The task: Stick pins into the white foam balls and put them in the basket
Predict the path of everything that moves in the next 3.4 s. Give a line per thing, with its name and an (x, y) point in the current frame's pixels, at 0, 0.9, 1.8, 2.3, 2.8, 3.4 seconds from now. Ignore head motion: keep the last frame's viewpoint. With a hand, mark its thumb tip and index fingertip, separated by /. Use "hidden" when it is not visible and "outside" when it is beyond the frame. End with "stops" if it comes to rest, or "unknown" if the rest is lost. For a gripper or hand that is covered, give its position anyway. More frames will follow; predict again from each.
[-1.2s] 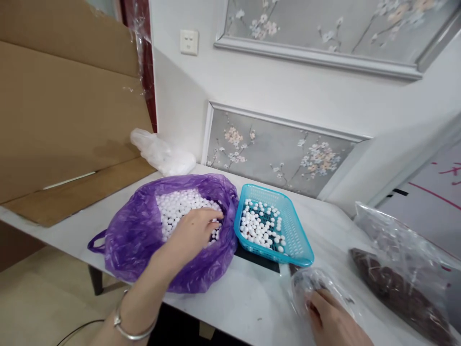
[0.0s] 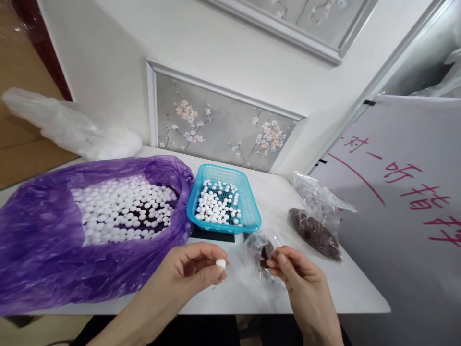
white foam ball: (221, 263) (229, 275) (214, 278) (216, 280) (215, 282) (213, 288)
small brown pin: (271, 259) (239, 284) (234, 290) (222, 290) stops
left hand: (227, 266)/(226, 263) (231, 276)/(233, 271) (221, 289)/(217, 270) (221, 289)/(223, 282) (214, 284)/(217, 279) (215, 292)/(217, 291)
right hand: (278, 253)/(275, 253) (250, 285)/(248, 285) (237, 290)/(237, 291) (229, 294)/(230, 295) unknown

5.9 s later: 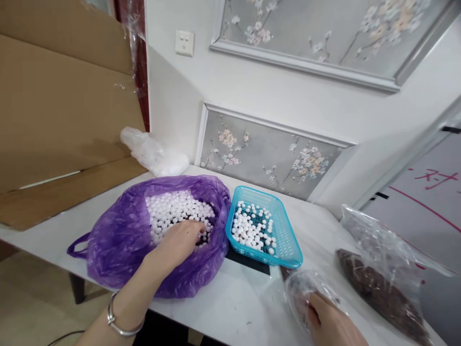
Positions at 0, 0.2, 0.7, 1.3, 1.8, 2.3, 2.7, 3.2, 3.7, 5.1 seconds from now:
white foam ball: hidden hidden (260, 286) (246, 279) (259, 284) (276, 293) (270, 296) (262, 292) (260, 292) (260, 299)
small brown pin: hidden hidden hidden hidden hidden (293, 308) (278, 308) (278, 313) (272, 303) hidden
left hand: (200, 234)/(204, 235) (204, 223)/(211, 226) (263, 283)/(262, 285) (254, 278)/(252, 281) (268, 283)/(266, 285) (282, 294)/(281, 292) (274, 297)/(274, 296) (268, 292)/(263, 289) (263, 292)/(257, 290) (265, 309)/(263, 303)
right hand: (310, 300)/(306, 316) (310, 299)/(303, 310) (315, 300)/(304, 302) (311, 299)/(303, 308) (324, 293)/(317, 294) (301, 308)/(293, 311) (284, 306)/(281, 313) (286, 311)/(283, 315) (278, 303)/(277, 311) (270, 300)/(267, 312)

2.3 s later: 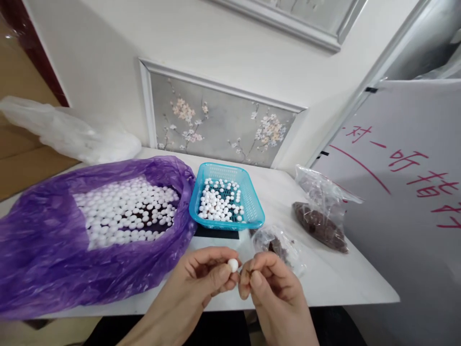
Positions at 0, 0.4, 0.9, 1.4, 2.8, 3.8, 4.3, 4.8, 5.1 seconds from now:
white foam ball: (233, 265) (225, 272) (217, 270) (215, 270) (215, 277) (214, 267) (225, 219) hidden hidden
small brown pin: (249, 273) (233, 280) (233, 285) (225, 279) hidden (218, 275) hidden hidden hidden
left hand: (236, 265)/(238, 261) (228, 271)/(229, 270) (222, 268)/(219, 266) (217, 270)/(214, 268) (222, 285)/(217, 282) (219, 273)/(219, 257) (226, 221)/(233, 220) (168, 213)/(172, 216) (170, 231)/(169, 223)
right hand: (255, 271)/(250, 275) (238, 276)/(236, 283) (239, 280)/(237, 284) (232, 276)/(230, 284) (226, 274)/(223, 287) (226, 276)/(213, 265) unknown

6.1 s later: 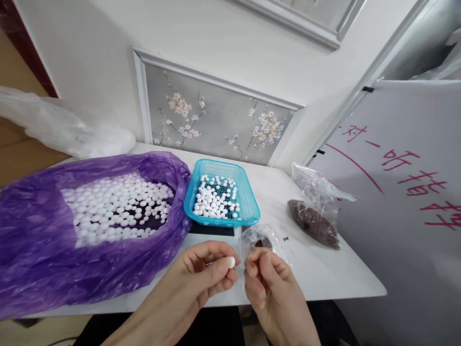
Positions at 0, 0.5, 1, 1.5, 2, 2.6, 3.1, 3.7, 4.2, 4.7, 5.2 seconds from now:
white foam ball: (231, 261) (212, 260) (208, 267) (207, 274) (207, 277) (207, 277) (210, 283) (213, 286) (213, 281) (207, 272) hidden
small brown pin: hidden (234, 274) (223, 278) (213, 284) (212, 285) (214, 281) hidden hidden hidden hidden hidden
left hand: (235, 258)/(235, 258) (214, 260)/(214, 253) (212, 275)/(209, 257) (213, 280)/(211, 275) (209, 283)/(205, 274) (211, 282)/(209, 275) (211, 284)/(208, 285) (214, 290)/(212, 289) (216, 286)/(213, 285) (207, 267)/(207, 266) (210, 203)/(216, 188)
right hand: (263, 249)/(252, 262) (235, 273)/(236, 268) (226, 279)/(228, 278) (218, 285)/(219, 286) (214, 286)/(218, 288) (217, 283)/(221, 280) (216, 283)/(220, 281) (224, 287)/(222, 279) (216, 280)/(222, 277) (268, 253)/(261, 252) (257, 254)/(251, 265)

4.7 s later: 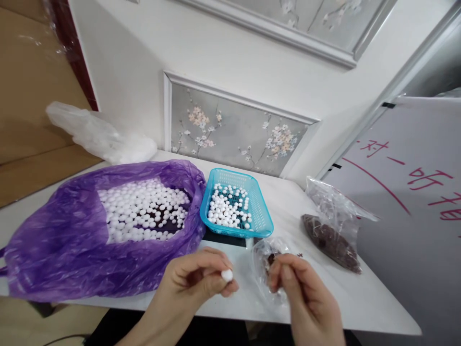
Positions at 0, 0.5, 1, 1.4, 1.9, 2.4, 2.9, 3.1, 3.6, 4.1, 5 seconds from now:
white foam ball: hidden hidden hidden hidden hidden (169, 211) (211, 250) (216, 255) (219, 263) (216, 257) (232, 271)
small brown pin: hidden hidden hidden hidden hidden (281, 252) (267, 256) (251, 266) (227, 272) (268, 253) (245, 281)
left hand: (226, 271)/(227, 269) (227, 210)/(233, 196) (144, 225)/(154, 223) (164, 223)/(163, 215) (153, 224)/(161, 227) (170, 213)/(173, 210) (214, 252)/(214, 241) (219, 262)/(216, 247) (225, 269)/(223, 263) (222, 256)/(220, 254) (234, 275)/(239, 273)
right hand: (285, 265)/(276, 263) (270, 266)/(263, 277) (273, 264)/(269, 275) (271, 265)/(267, 273) (280, 257)/(273, 259) (287, 255)/(284, 253) (270, 258)/(266, 256) (254, 263)/(253, 263) (233, 272)/(232, 270) (270, 254)/(267, 257) (249, 280)/(247, 281)

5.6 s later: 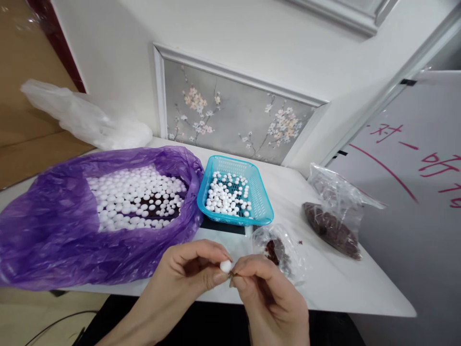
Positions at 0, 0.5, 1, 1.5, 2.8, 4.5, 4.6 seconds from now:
white foam ball: (225, 266) (224, 271) (226, 272) (225, 277) (213, 258) hidden hidden
small brown pin: (231, 275) (229, 278) hidden hidden (215, 263) hidden hidden
left hand: (230, 270)/(230, 266) (229, 277)/(228, 271) (230, 279)/(231, 273) (228, 279)/(234, 282) (216, 261)/(216, 254) (132, 214)/(127, 208) (132, 213)/(128, 213)
right hand: (237, 273)/(237, 281) (233, 274)/(233, 279) (236, 272)/(236, 274) (230, 271)/(234, 276) (244, 259)/(233, 262) (231, 266)/(233, 274) (240, 266)/(234, 263)

